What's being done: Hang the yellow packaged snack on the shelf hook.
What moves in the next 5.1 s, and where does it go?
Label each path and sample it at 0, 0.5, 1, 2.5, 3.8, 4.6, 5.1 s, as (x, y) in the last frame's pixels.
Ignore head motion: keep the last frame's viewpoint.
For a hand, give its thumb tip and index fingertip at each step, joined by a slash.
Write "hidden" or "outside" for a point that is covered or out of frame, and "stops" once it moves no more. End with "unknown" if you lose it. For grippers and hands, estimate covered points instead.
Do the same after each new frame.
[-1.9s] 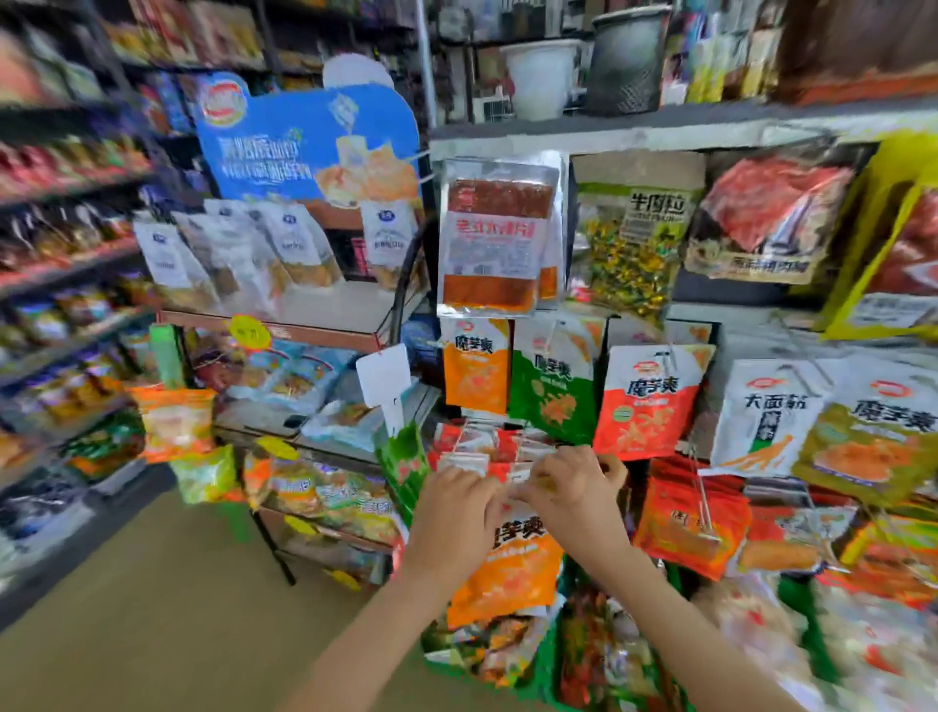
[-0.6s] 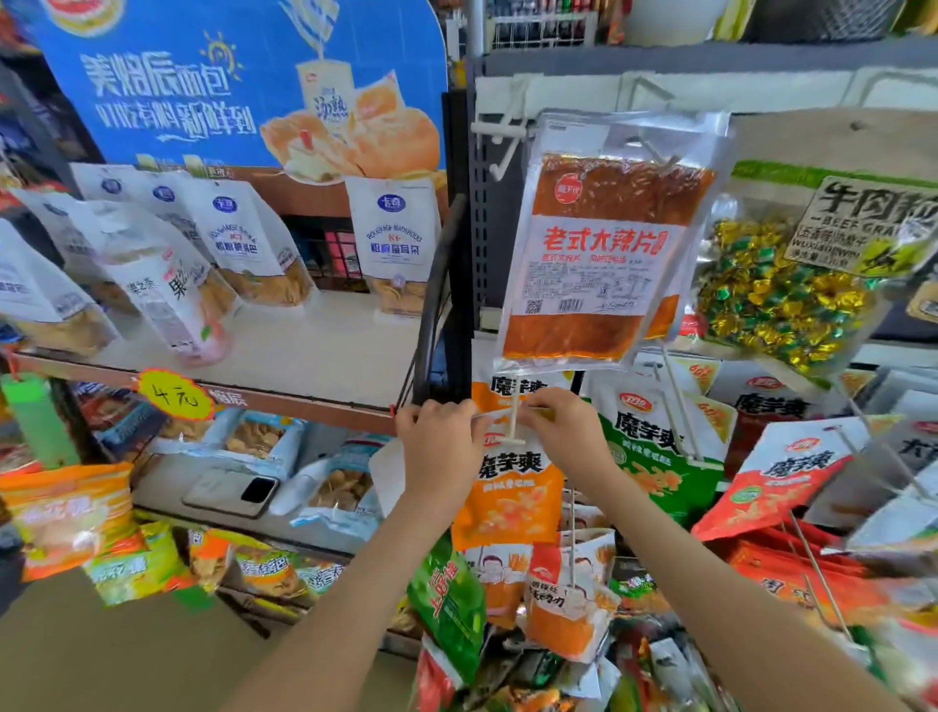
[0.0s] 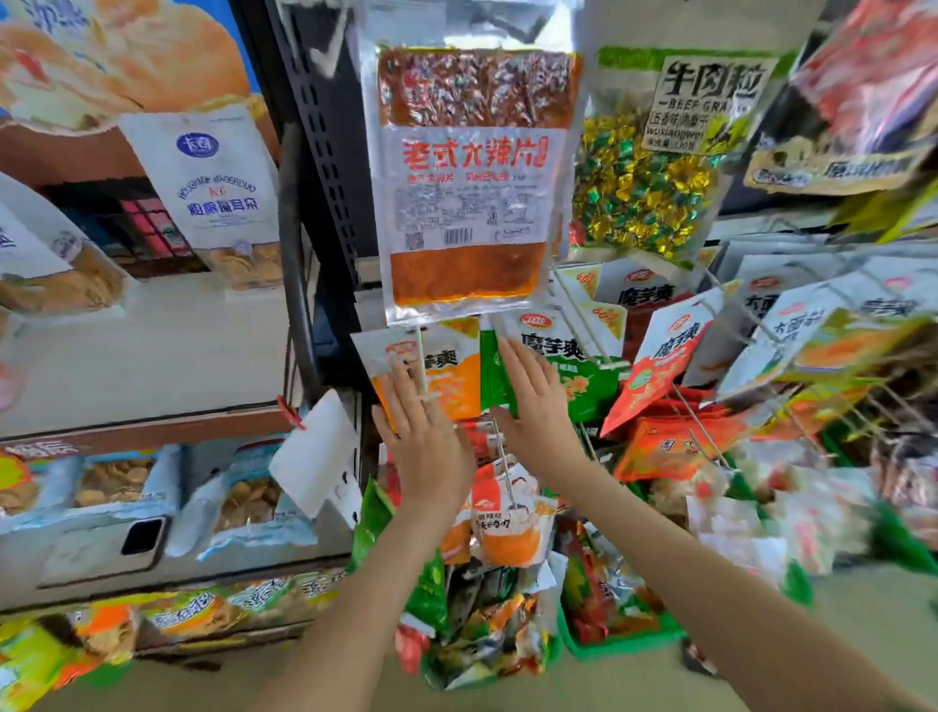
yellow snack packet with red edges: hidden (789, 638) (789, 638) (789, 638) (778, 631) outside outside
left hand: (455, 437)/(415, 378) (756, 575)/(749, 524) outside/(931, 626) outside (787, 644)/(785, 658) outside outside
right hand: (492, 405)/(501, 345) (756, 553)/(745, 518) outside outside (804, 644)/(803, 641) outside outside

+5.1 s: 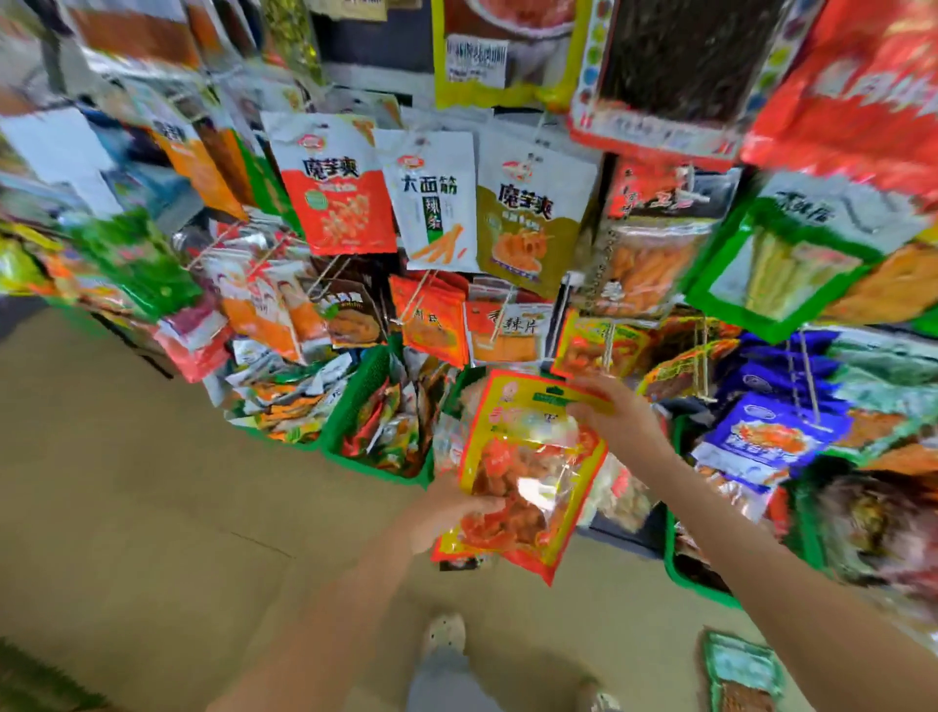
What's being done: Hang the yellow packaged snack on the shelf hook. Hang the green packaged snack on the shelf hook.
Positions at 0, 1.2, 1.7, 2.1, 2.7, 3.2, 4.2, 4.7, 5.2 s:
yellow snack packet with red edges: (523, 473) (593, 403) (596, 354) (587, 367) stops
black pork jerky packet: (460, 562) (460, 562) (460, 562) (460, 562) (457, 538) (401, 542) (212, 184) outside outside
left hand: (512, 508)/(499, 482) (582, 361)/(579, 364) (539, 390)/(530, 367) (430, 502)/(432, 499) (428, 558)/(416, 551) (393, 558)/(390, 554) (193, 131)/(199, 139) outside outside
right hand: (570, 407)/(566, 387) (610, 369)/(608, 367) (607, 363)/(640, 350) (488, 513)/(487, 505) (473, 550)/(470, 550) (417, 557)/(419, 562) (206, 124)/(199, 126) outside outside

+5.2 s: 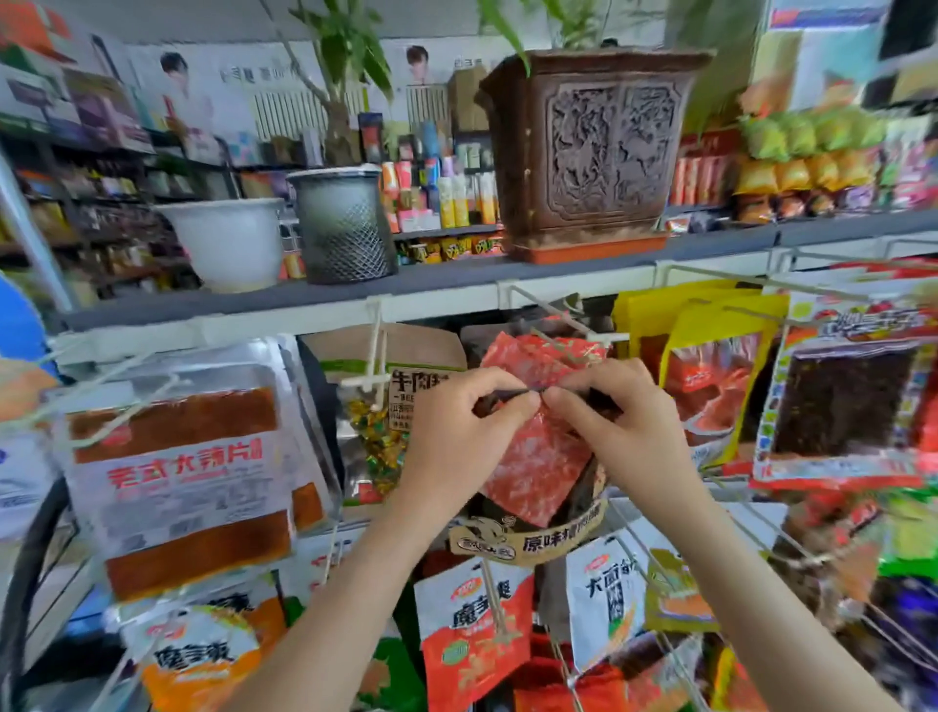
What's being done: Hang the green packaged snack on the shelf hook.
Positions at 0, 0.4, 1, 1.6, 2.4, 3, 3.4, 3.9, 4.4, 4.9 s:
black pork jerky packet: (533, 473) (576, 446) (571, 406) (642, 430) hidden hidden hidden hidden hidden hidden
left hand: (537, 391)/(541, 397) (583, 357)/(584, 360) (545, 374)/(518, 325) outside outside outside outside outside outside outside
right hand: (545, 391)/(551, 399) (600, 355)/(600, 363) (582, 351)/(594, 315) outside outside outside outside outside outside outside

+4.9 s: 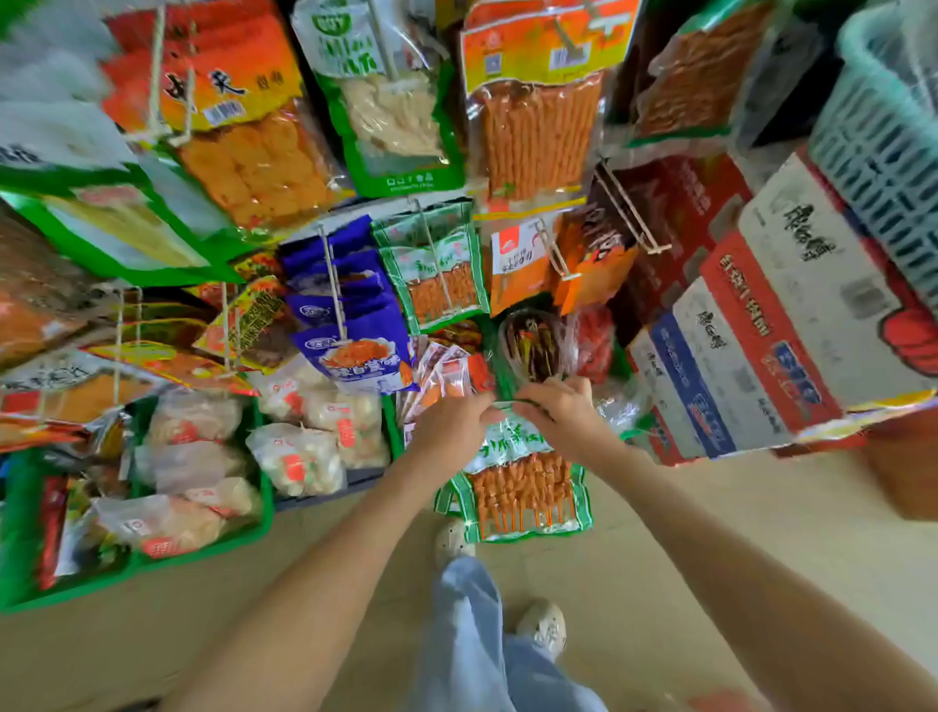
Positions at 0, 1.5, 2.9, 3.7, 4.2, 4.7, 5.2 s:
green snack packet with brown sticks: (514, 477) (448, 350) (451, 336) (449, 320) (448, 319) (452, 319) (448, 299)
left hand: (499, 407)/(487, 407) (429, 308)/(426, 308) (447, 321)/(413, 295) (440, 303)/(440, 306) (444, 302)/(443, 305) (435, 300)/(434, 301) (424, 282)/(431, 280)
right hand: (515, 398)/(517, 406) (457, 296)/(458, 302) (466, 320)/(464, 326) (463, 302)/(452, 304) (464, 299)/(453, 300) (450, 299)/(440, 293) (459, 267)/(465, 265)

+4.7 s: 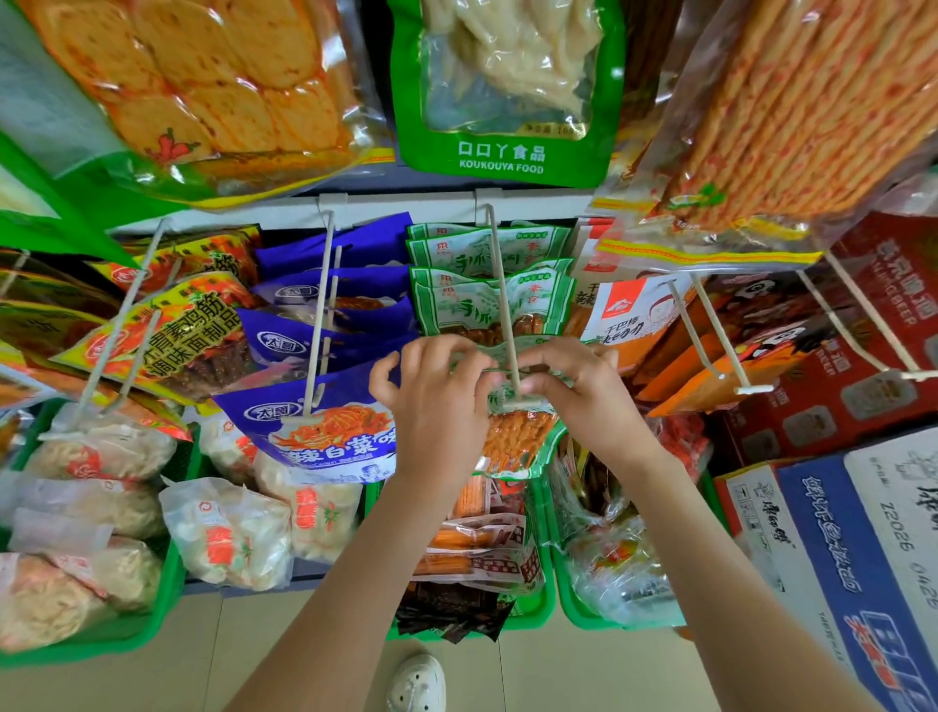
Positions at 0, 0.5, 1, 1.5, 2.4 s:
green snack packet with brown sticks: (516, 418) (512, 375) (504, 350) (499, 315) (499, 315)
bunch of orange spicy stick packets: (791, 117) (791, 117) (791, 117) (791, 117) (757, 124)
left hand: (487, 370)/(484, 372) (472, 334)/(485, 335) (467, 339)/(471, 299) (467, 149)/(364, 10) outside
right hand: (515, 375)/(500, 363) (536, 322)/(543, 320) (528, 307)/(535, 253) (528, 179)/(636, 99) outside

